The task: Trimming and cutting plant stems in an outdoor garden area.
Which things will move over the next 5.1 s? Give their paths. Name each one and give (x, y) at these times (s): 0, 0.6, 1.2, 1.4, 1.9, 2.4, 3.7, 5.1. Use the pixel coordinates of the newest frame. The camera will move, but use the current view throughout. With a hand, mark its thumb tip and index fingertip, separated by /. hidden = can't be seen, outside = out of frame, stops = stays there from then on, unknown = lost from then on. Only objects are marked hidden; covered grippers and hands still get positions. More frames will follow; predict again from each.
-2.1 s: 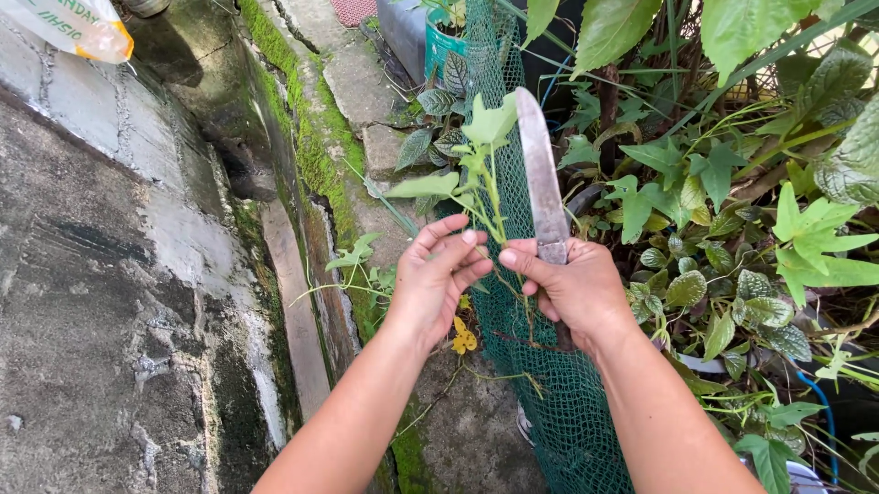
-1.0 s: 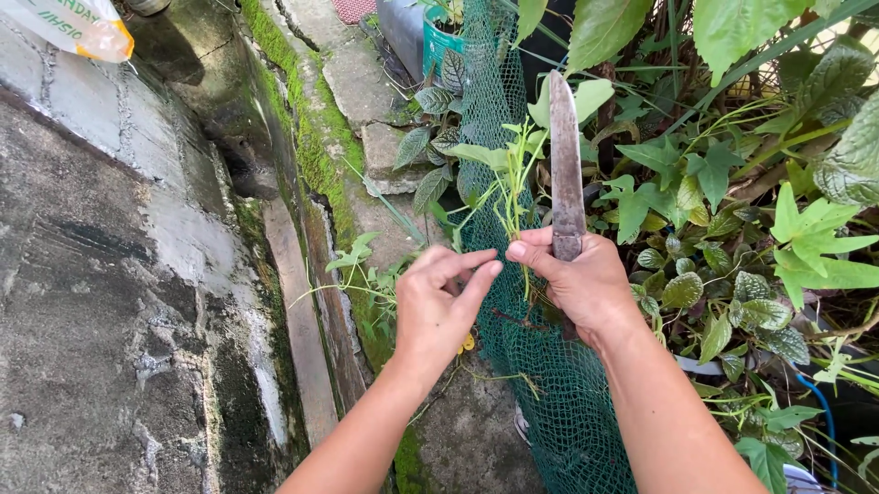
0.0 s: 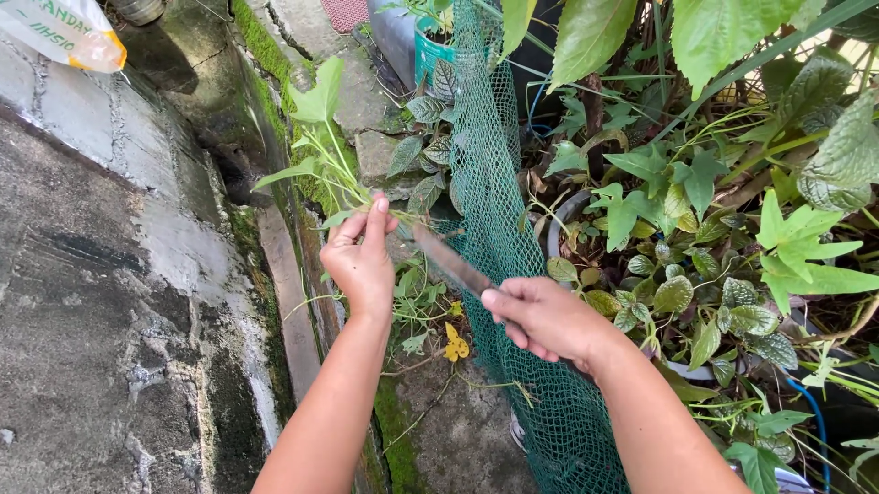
kitchen knife with dark handle: (474, 281) (494, 253) (483, 249) (480, 250) (487, 253) (470, 284) (522, 269) (528, 272)
bunch of leafy sweet potato vine cuttings: (334, 162) (413, 212) (422, 226) (422, 229) (427, 243) (437, 236) (458, 252) (469, 234)
left hand: (383, 204)/(380, 198) (449, 249)/(457, 262) (458, 268)/(465, 275) (459, 271)/(465, 278) (456, 275)/(464, 284) (452, 252)/(460, 263) (471, 286)/(474, 296) (342, 283)/(345, 285)
right hand: (487, 296)/(502, 323) (494, 265)/(501, 294) (491, 266)/(509, 307) (489, 271)/(512, 317) (484, 274)/(503, 308) (480, 287)/(514, 331) (476, 302)/(480, 302) (488, 307)/(485, 301)

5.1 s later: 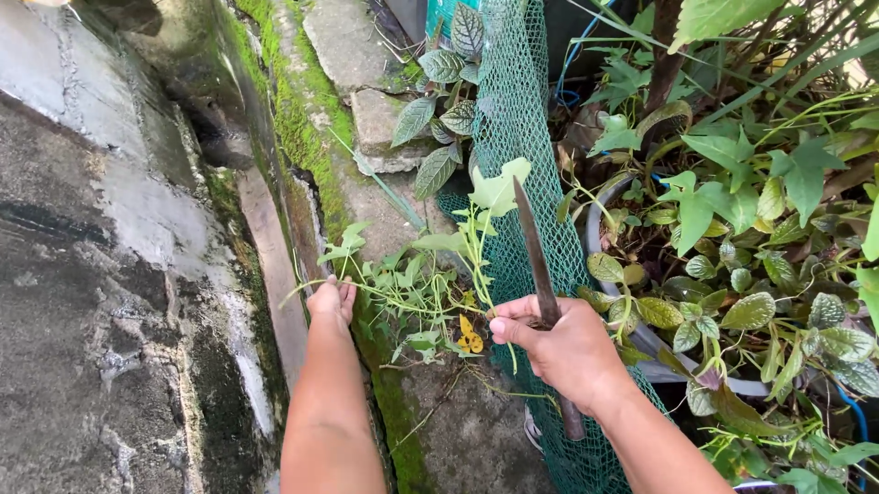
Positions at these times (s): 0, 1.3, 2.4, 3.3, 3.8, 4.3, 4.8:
kitchen knife with dark handle: (544, 291) (651, 266) (552, 293) (518, 307) (492, 322) (468, 339) (498, 372)
bunch of leafy sweet potato vine cuttings: (477, 244) (585, 212) (474, 269) (437, 292) (422, 291) (399, 279) (432, 311)
left hand: (329, 277)/(332, 278) (430, 219)/(437, 206) (469, 293)/(482, 270) (464, 322)/(493, 310) (449, 338)/(469, 331) (397, 326)/(405, 352) (416, 386)/(411, 424)
right hand: (497, 330)/(493, 321) (576, 282)/(566, 280) (513, 331)/(513, 326) (496, 346)/(490, 341) (470, 358)/(464, 346) (483, 341)/(480, 381) (456, 303)/(465, 347)

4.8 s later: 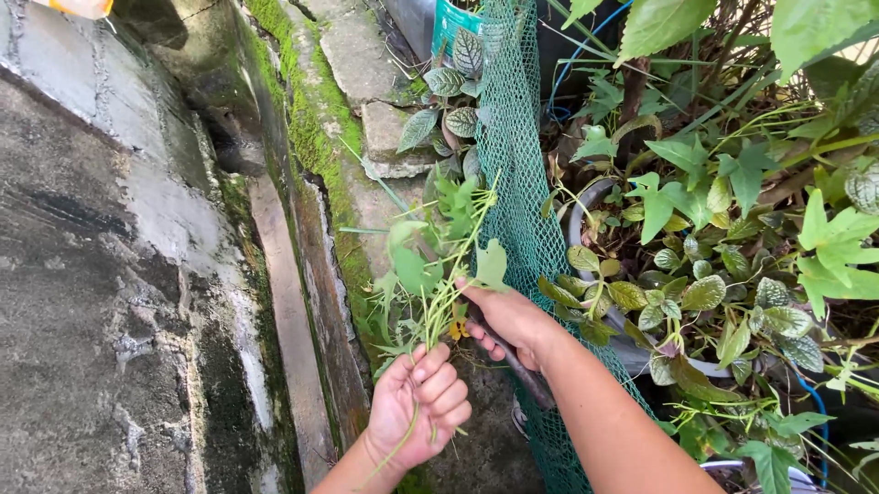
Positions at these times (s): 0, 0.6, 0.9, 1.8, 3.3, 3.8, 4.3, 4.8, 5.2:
kitchen knife with dark handle: (494, 340) (479, 306) (476, 312) hidden (491, 406) (501, 363) (513, 312) (502, 296) (499, 278)
bunch of leafy sweet potato vine cuttings: (437, 281) (437, 270) (438, 251) (439, 264) (443, 278) (405, 262) (347, 225) (383, 234) (394, 237)
left hand: (422, 346)/(417, 378) (412, 349)/(405, 377) (419, 352)/(413, 369) (336, 278)/(339, 275) (490, 331)/(459, 314) (427, 301)/(412, 291) (358, 253)/(353, 249) (397, 272)/(401, 254) (391, 272)/(394, 256)
right hand: (458, 279)/(465, 319) (469, 274)/(470, 310) (458, 278)/(455, 307) (478, 294)/(475, 318) (503, 454)/(527, 426) (492, 413)/(510, 384) (501, 276)/(503, 328) (490, 276)/(505, 314) (493, 273)/(510, 310)

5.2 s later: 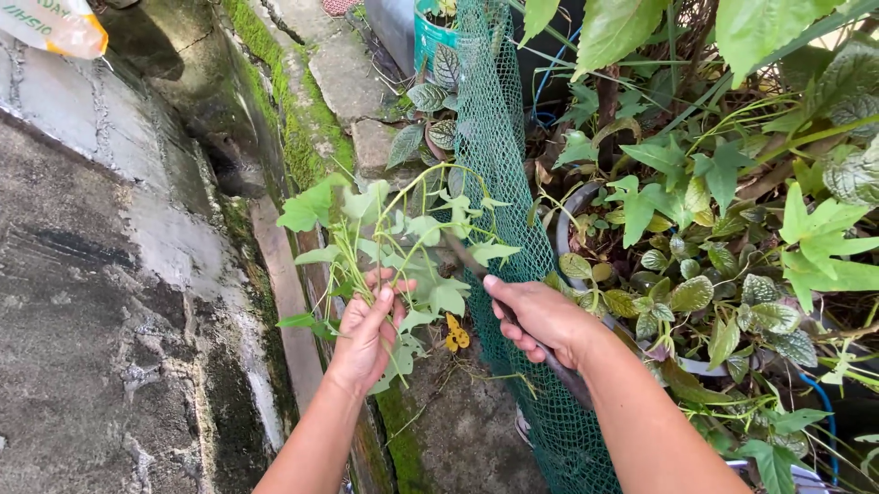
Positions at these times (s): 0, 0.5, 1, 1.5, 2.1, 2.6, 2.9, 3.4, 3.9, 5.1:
kitchen knife with dark handle: (492, 288) (492, 295) (498, 282) (481, 315) (468, 328) (492, 289) (511, 279) (507, 288) (513, 286) (500, 273)
bunch of leafy sweet potato vine cuttings: (387, 254) (382, 253) (411, 281) (405, 281) (410, 260) (393, 272) (408, 286) (415, 311) (369, 290) (398, 317)
left hand: (386, 289)/(388, 272) (383, 292)/(388, 275) (411, 330)/(422, 316) (398, 309)/(409, 314) (410, 293)/(414, 295) (387, 301)/(400, 306) (404, 324)/(414, 328) (407, 352)/(417, 365) (372, 325)/(383, 334) (375, 358)/(374, 373)
right hand: (485, 283)/(504, 319) (485, 282)/(500, 318) (490, 254)/(501, 298) (462, 290)/(495, 332) (471, 324)/(524, 349) (486, 288)/(516, 326) (503, 257)/(518, 303) (492, 265)/(512, 304) (502, 275)/(532, 312) (494, 258)/(523, 306)

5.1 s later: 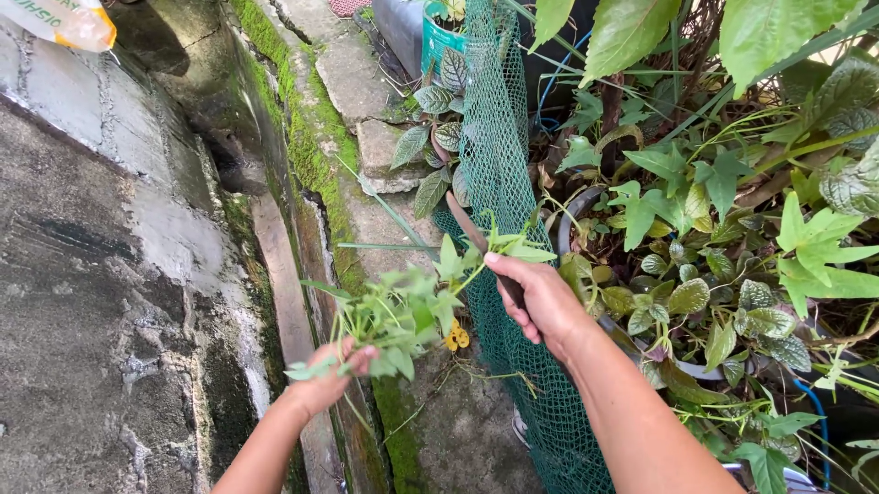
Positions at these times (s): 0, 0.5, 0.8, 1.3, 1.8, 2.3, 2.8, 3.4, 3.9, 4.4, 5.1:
kitchen knife with dark handle: (497, 269) (433, 327) (444, 310) (474, 273) (472, 241) (532, 227) outside hidden hidden hidden hidden
bunch of leafy sweet potato vine cuttings: (396, 313) (327, 246) (288, 248) (342, 272) (355, 277) (398, 231) (736, 204) hidden hidden hidden hidden
left hand: (372, 354)/(370, 369) (295, 282)/(296, 277) (301, 280)/(305, 292) (356, 296)/(375, 313) (367, 297)/(385, 307) (415, 261)/(434, 274) (786, 288)/(795, 304) unknown
right hand: (492, 254)/(519, 302) (433, 325)/(483, 360) (453, 316)/(493, 348) (483, 281)/(514, 293) (457, 205)/(499, 239) (509, 264)/(538, 252) outside unknown

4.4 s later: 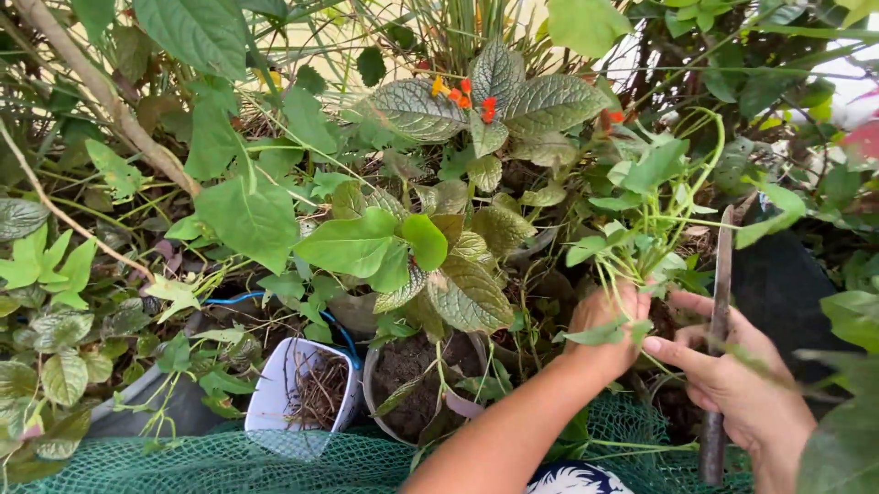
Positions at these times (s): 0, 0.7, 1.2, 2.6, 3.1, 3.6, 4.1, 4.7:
kitchen knife with dark handle: (720, 322) (788, 282) (717, 300) (790, 317) (785, 354) (791, 353) (765, 356) (763, 348)
bunch of leafy sweet potato vine cuttings: (646, 226) (624, 235) (652, 239) (763, 268) (815, 259) (820, 262) (792, 269) (791, 264)
left hand: (648, 287)/(634, 277) (623, 302)/(612, 302) (655, 336)/(640, 304) (618, 299)/(638, 286) (623, 315)/(647, 304) (643, 321)/(651, 314) (661, 321)/(654, 315) (593, 277)/(600, 272)
right hand: (657, 347)/(673, 303) (705, 297)/(737, 229) (651, 332)/(667, 289) (711, 312)/(725, 311) (749, 280)/(752, 281) (758, 280)/(760, 294) (732, 289)/(731, 295) (723, 284)/(728, 284)

